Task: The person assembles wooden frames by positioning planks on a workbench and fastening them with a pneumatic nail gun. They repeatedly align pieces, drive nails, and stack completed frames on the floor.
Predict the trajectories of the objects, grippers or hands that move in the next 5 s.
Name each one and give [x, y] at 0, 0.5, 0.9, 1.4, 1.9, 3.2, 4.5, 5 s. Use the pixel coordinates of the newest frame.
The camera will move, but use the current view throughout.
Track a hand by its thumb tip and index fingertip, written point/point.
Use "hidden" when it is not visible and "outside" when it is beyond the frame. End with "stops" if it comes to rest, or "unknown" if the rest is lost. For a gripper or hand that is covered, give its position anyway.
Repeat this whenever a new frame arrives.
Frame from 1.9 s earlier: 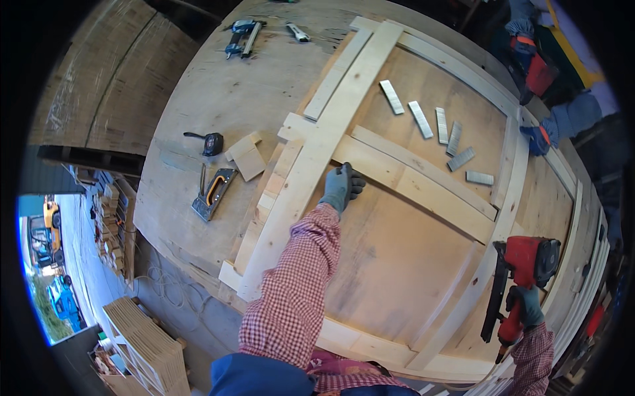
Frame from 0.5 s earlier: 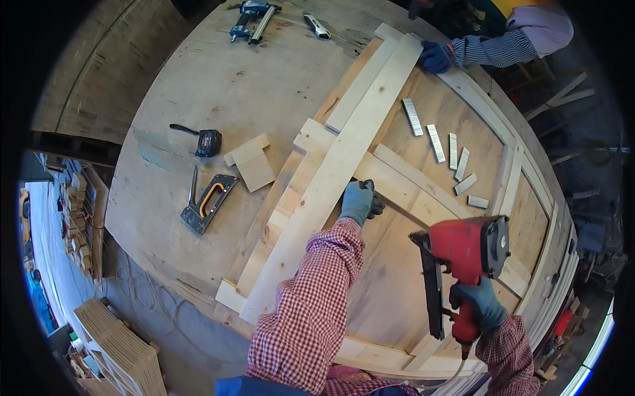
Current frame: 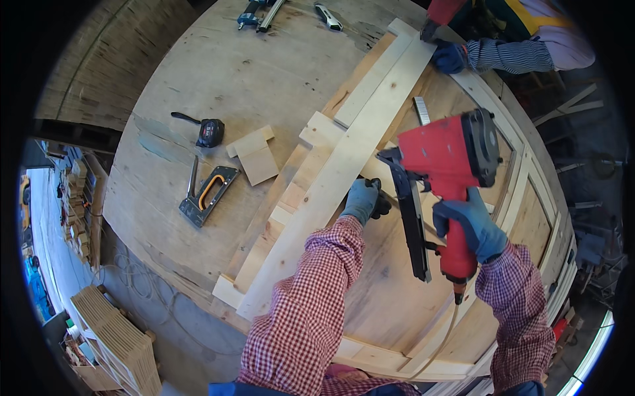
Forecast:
red pneumatic nail gun: [446, 178] [429, 166] [418, 149] [429, 172] outside outside [511, 351] [511, 351]
long pale plank: hidden hidden hidden hidden hidden [536, 358] [533, 332] [552, 289]
left hand: [378, 179]/[381, 192] [379, 181]/[380, 191] [381, 183]/[384, 191] [378, 181]/[383, 193] [368, 240]/[368, 229] [428, 363]/[431, 351] [472, 383]/[469, 379] [463, 392]/[460, 389]
right hand: [440, 204]/[438, 192] [424, 194]/[425, 199] [416, 176]/[415, 174] [428, 211]/[425, 197] outside outside [514, 382]/[512, 379] [508, 349]/[519, 345]

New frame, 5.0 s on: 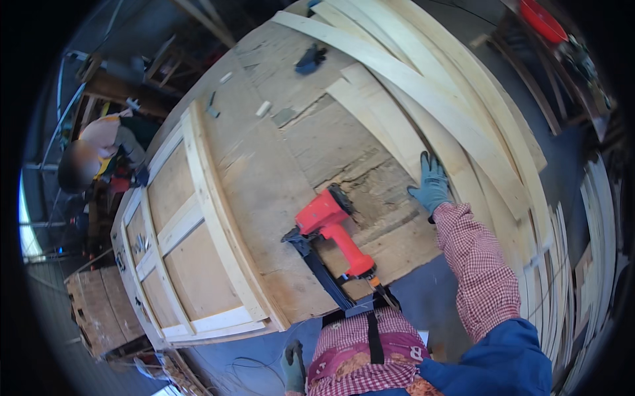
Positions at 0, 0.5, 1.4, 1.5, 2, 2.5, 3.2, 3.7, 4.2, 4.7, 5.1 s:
short pale plank with a joint line: [395, 124] [365, 140] [188, 268] [187, 274] [169, 309] [172, 308] [179, 304] [173, 303] [176, 305] [189, 284] [199, 271]
short pale plank: [375, 124] [349, 149] [200, 257] [190, 262] [168, 258] [174, 238] [177, 209] [184, 186] [172, 201] stops
left hand: [297, 348]/[297, 343] [310, 366]/[311, 364] [225, 311]/[225, 279] [209, 294]/[223, 280] [182, 312]/[184, 300] [184, 309]/[186, 303] [189, 305]/[194, 304] [186, 308]/[192, 307] [178, 306]/[185, 300] [196, 285]/[201, 276] [209, 278]/[214, 271]
right hand: [408, 190]/[425, 152] [408, 196]/[418, 158] [242, 321]/[237, 292] [225, 316]/[227, 292] [184, 286]/[182, 262] [180, 259]/[188, 235] [183, 214]/[187, 206] [187, 184]/[192, 176] [214, 290]/[208, 274] [210, 242]/[218, 222] [218, 235]/[223, 214]

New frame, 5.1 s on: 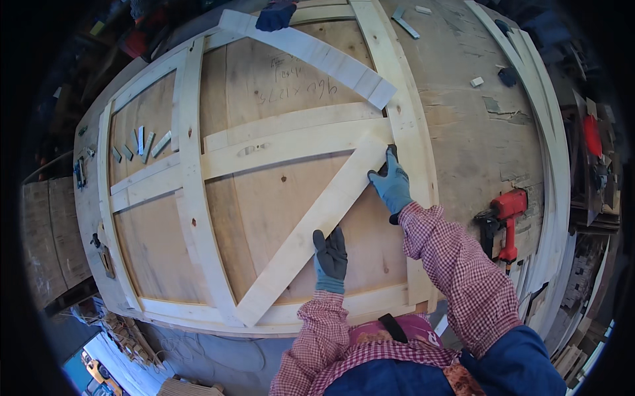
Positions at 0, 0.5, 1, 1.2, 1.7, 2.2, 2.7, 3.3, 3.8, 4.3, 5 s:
short pale plank with a joint line: [317, 224] [320, 227] [310, 236] [312, 239] [320, 226] [316, 228] [321, 227] [315, 232] [317, 230] [304, 245] [317, 226]
left hand: [314, 235]/[322, 225] [316, 238]/[325, 229] [286, 272]/[270, 254] [288, 278]/[279, 267] [309, 268]/[288, 250] [272, 314]/[245, 315] [264, 323]/[249, 323] [270, 325]/[251, 323] [271, 335]/[260, 328] [270, 331]/[261, 324] [267, 315]/[246, 308]
right hand: [369, 175]/[388, 149] [385, 181]/[395, 152] [375, 176]/[351, 149] [368, 171]/[342, 161] [373, 168]/[353, 151] [365, 183]/[338, 160] [357, 182]/[337, 164] [363, 177]/[342, 165] [378, 173]/[343, 154] [364, 169]/[340, 160] [381, 191]/[341, 162]

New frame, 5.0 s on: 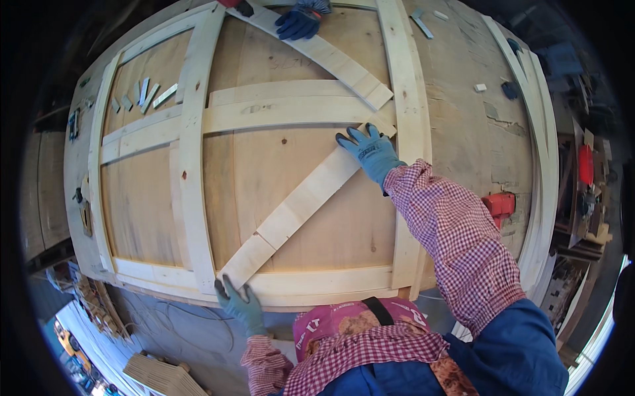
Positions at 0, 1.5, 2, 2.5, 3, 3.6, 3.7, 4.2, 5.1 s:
red pneumatic nail gun: [498, 208] [483, 235] [439, 138] [426, 144] [428, 136] [404, 312] [397, 316] [297, 333] [257, 324]
short pale plank with a joint line: [310, 196] [308, 195] [310, 197] [309, 203] [310, 200] [307, 197] [307, 197] [302, 208] [302, 208]
left hand: [245, 286]/[224, 276] [355, 170]/[333, 142] [358, 168]/[336, 143] [362, 168]/[339, 144] [362, 167]/[339, 142] [296, 243]/[266, 213] [278, 261]/[246, 237] [250, 285]/[209, 260] [251, 299]/[222, 261]
right hand: [376, 170]/[341, 136] [472, 252]/[471, 251] [434, 159]/[433, 170] [418, 159]/[421, 169] [414, 155]/[418, 163] [398, 329]/[400, 327] [391, 334]/[393, 332] [308, 355]/[302, 344] [265, 344]/[267, 328]

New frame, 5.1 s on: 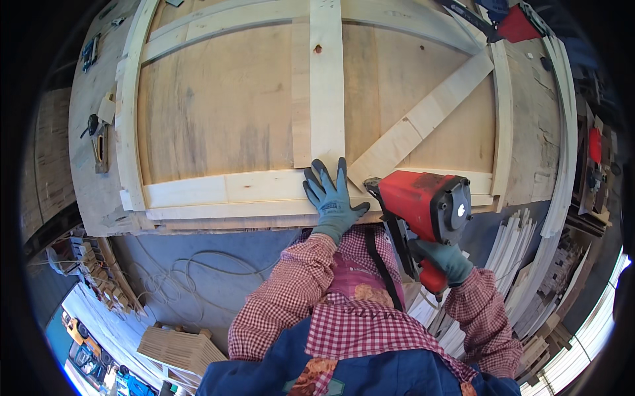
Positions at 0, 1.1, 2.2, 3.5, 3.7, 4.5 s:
red pneumatic nail gun: [419, 218] [541, 187] [535, 143] stops
left hand: [365, 208]/[338, 159] [354, 208]/[330, 169] [327, 222]/[312, 211] [280, 209]/[304, 206] [280, 206]/[301, 206] [285, 198]/[302, 208]
right hand: [413, 250]/[411, 230] [531, 189]/[530, 190] [405, 136]/[397, 139] [426, 120]/[403, 132] [424, 124]/[397, 133] [425, 124]/[398, 135]

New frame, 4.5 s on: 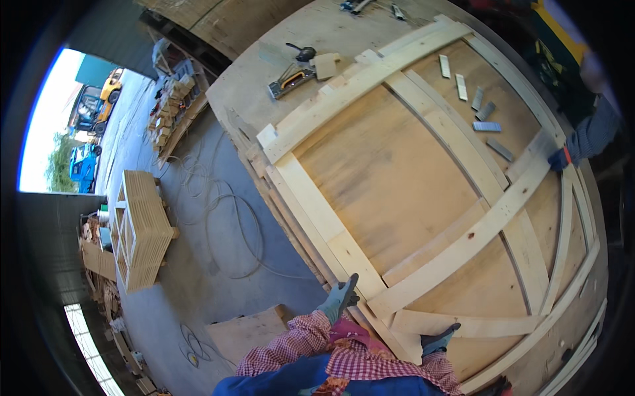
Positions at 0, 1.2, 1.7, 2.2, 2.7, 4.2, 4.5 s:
short pale plank with a joint line: [474, 327] [474, 327] [474, 327] [474, 327] [474, 327] [468, 350] [433, 351]
short pale plank: [564, 243] [564, 243] [564, 243] [564, 243] [564, 243] [574, 209] [583, 210]
large wooden plank frame: [507, 208] [507, 208] [507, 208] [501, 210] [501, 211] [513, 211] [521, 203]
left hand: [352, 276]/[351, 289] [360, 271]/[361, 261] [370, 257]/[364, 241] [367, 255]/[359, 243] [361, 255]/[351, 245] [390, 342]/[382, 321] [394, 345]/[388, 328]
right hand: [461, 325]/[441, 313] [431, 328]/[433, 328] [415, 337]/[424, 335] [403, 292]/[414, 298] [418, 275]/[409, 280] [547, 229]/[545, 221] [541, 214]/[533, 216]

